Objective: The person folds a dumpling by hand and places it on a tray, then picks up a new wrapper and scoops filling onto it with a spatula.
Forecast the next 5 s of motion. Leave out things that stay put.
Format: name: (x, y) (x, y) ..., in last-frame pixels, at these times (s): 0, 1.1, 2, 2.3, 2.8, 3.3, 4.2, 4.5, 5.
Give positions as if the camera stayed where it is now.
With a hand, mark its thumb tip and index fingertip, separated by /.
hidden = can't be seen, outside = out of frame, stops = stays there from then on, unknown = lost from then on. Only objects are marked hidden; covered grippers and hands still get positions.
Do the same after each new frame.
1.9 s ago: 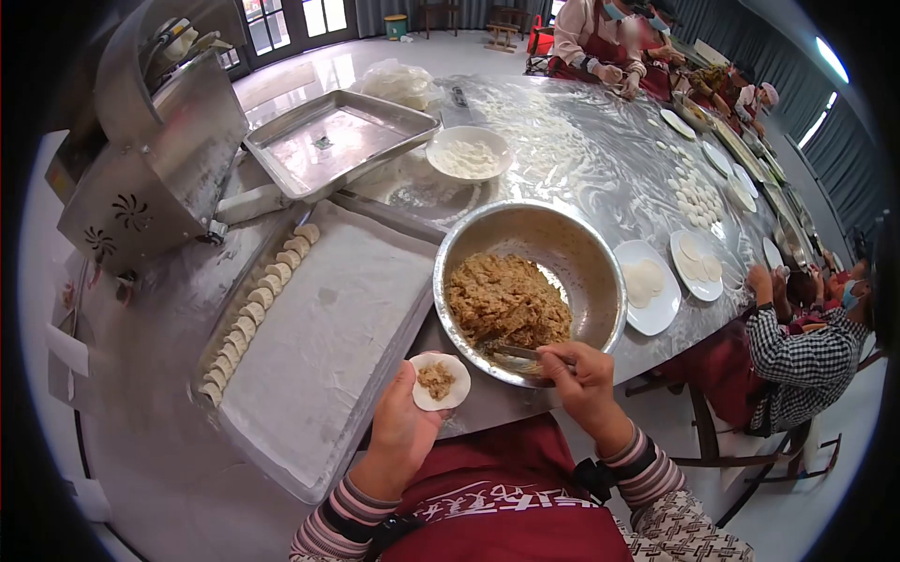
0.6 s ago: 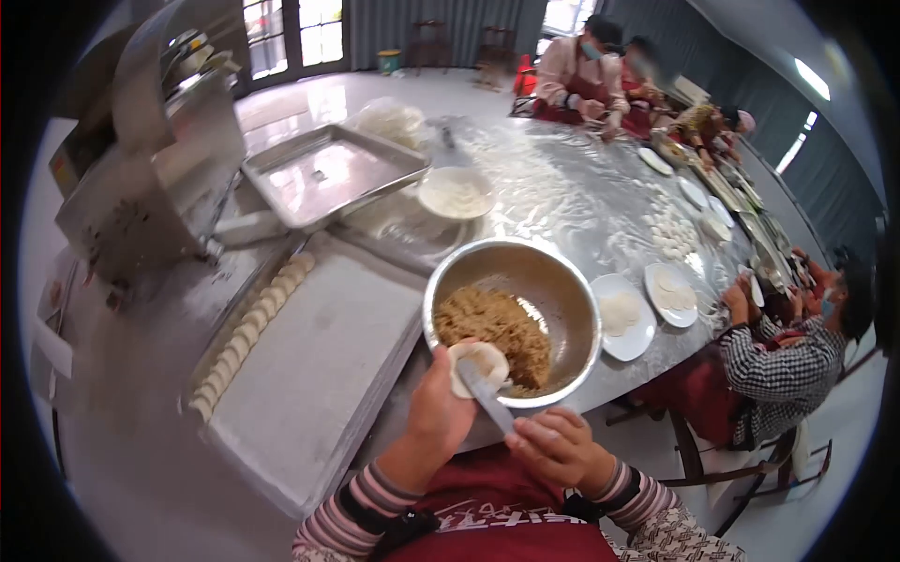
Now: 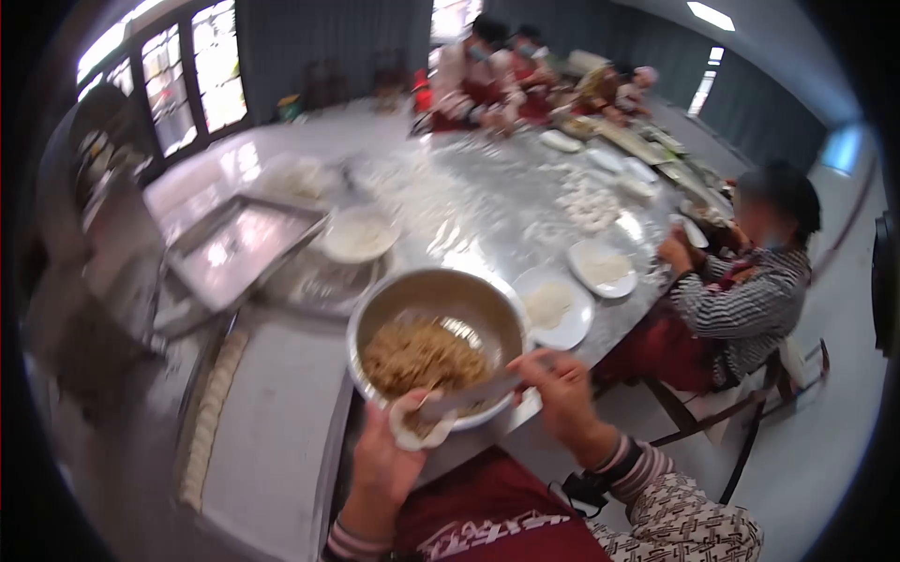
dumpling (white wrapper with meat filling): (420, 420) (399, 415) (395, 406) (384, 415) (425, 424) (425, 444) stops
flat metal spatula: (475, 392) (456, 382) (410, 442) (459, 392) (478, 380) stops
left hand: (365, 398)/(422, 390) (350, 401)/(399, 385) (351, 400)/(393, 380) (339, 405)/(380, 388) (379, 403)/(426, 393) (454, 455)/(446, 417) (436, 442)/(425, 418) (439, 443)/(429, 423) (445, 447)/(436, 427)
right hand: (528, 363)/(515, 366) (525, 368)/(515, 367) (466, 475)/(459, 473) (502, 421)/(502, 416) (476, 428)/(470, 414) (442, 439)/(436, 430) (447, 440)/(445, 429) stops

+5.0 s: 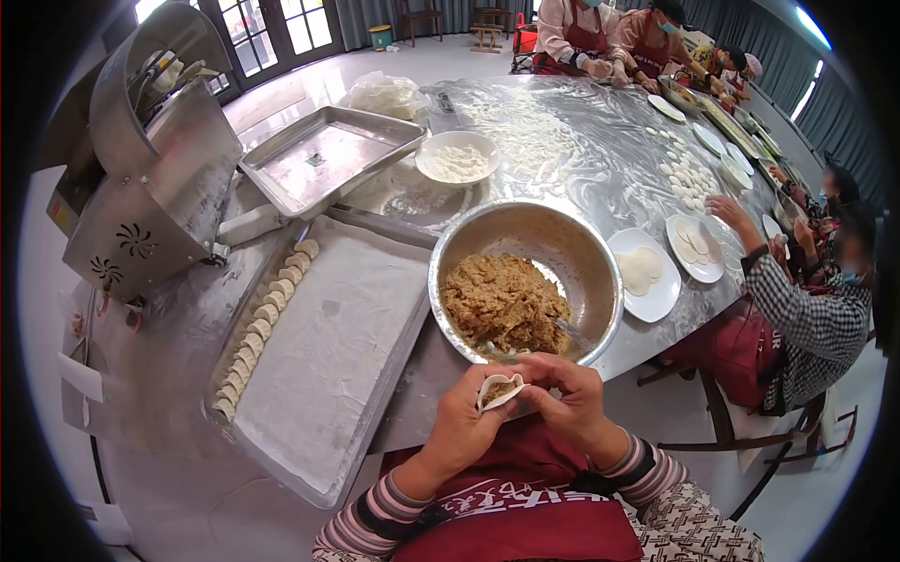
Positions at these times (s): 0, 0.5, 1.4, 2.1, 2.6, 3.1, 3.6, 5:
left hand: (515, 399)/(511, 376) (505, 386)/(500, 363) (506, 391)/(501, 369) (501, 389)/(497, 359) (508, 394)/(511, 363) (502, 392)/(505, 353) stops
right hand: (521, 387)/(521, 374) (523, 386)/(525, 378) (518, 393)/(526, 376) (518, 392)/(526, 377) (521, 393)/(533, 380) (520, 386)/(525, 377) (518, 388)/(527, 362) (509, 405)/(513, 391)

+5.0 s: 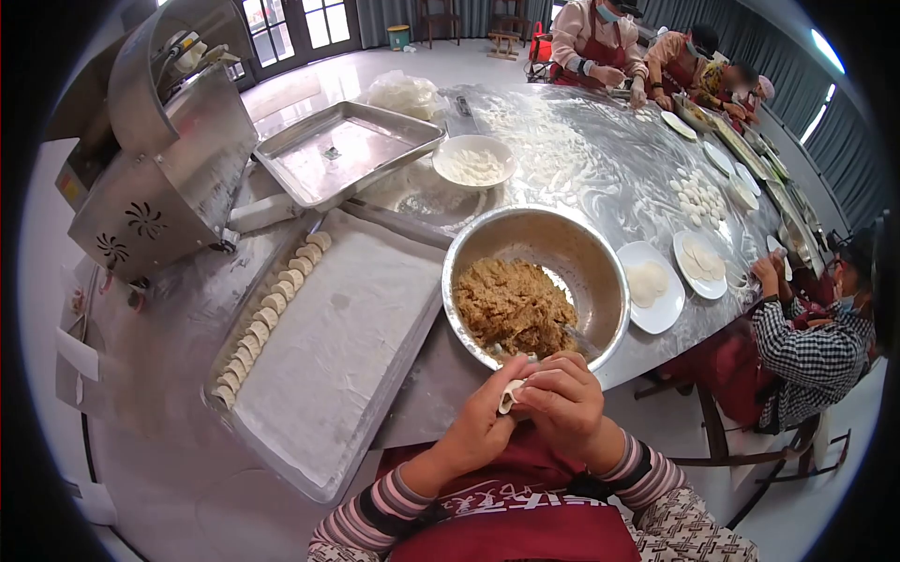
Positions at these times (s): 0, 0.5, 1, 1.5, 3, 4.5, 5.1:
left hand: (512, 405)/(519, 354) (528, 409)/(525, 357) (522, 405)/(525, 362) (524, 409)/(533, 397) (514, 398)/(507, 359) (518, 389)/(514, 353) (467, 357)/(521, 360)
right hand: (519, 404)/(524, 391) (526, 394)/(536, 380) (518, 402)/(524, 379) (498, 417)/(496, 405) (496, 405)/(491, 374) (507, 385)/(510, 358) (507, 396)/(500, 375)

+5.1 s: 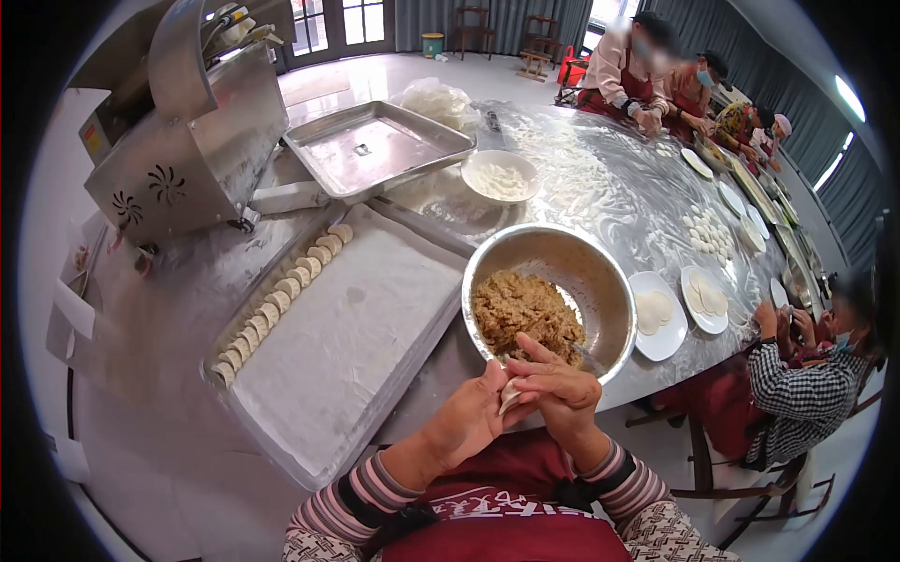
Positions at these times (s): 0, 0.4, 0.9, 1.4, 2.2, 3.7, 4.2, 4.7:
dumpling (white wrapper with meat filling): (509, 395) (502, 406) hidden hidden (488, 408) (478, 397) (384, 393) (334, 273)
left hand: (486, 359)/(535, 368) (489, 360)/(535, 371) (483, 348)/(537, 367) (480, 345)/(532, 363) (463, 359)/(523, 380) (451, 380)/(484, 364) (339, 346)/(409, 345) (184, 324)/(209, 312)
right hand: (519, 401)/(515, 379) (515, 405)/(504, 393) (511, 408)/(496, 403) (497, 415)/(492, 409) (499, 414)/(485, 387) (486, 392)/(489, 377) (409, 402)/(370, 359) (329, 276)/(333, 269)

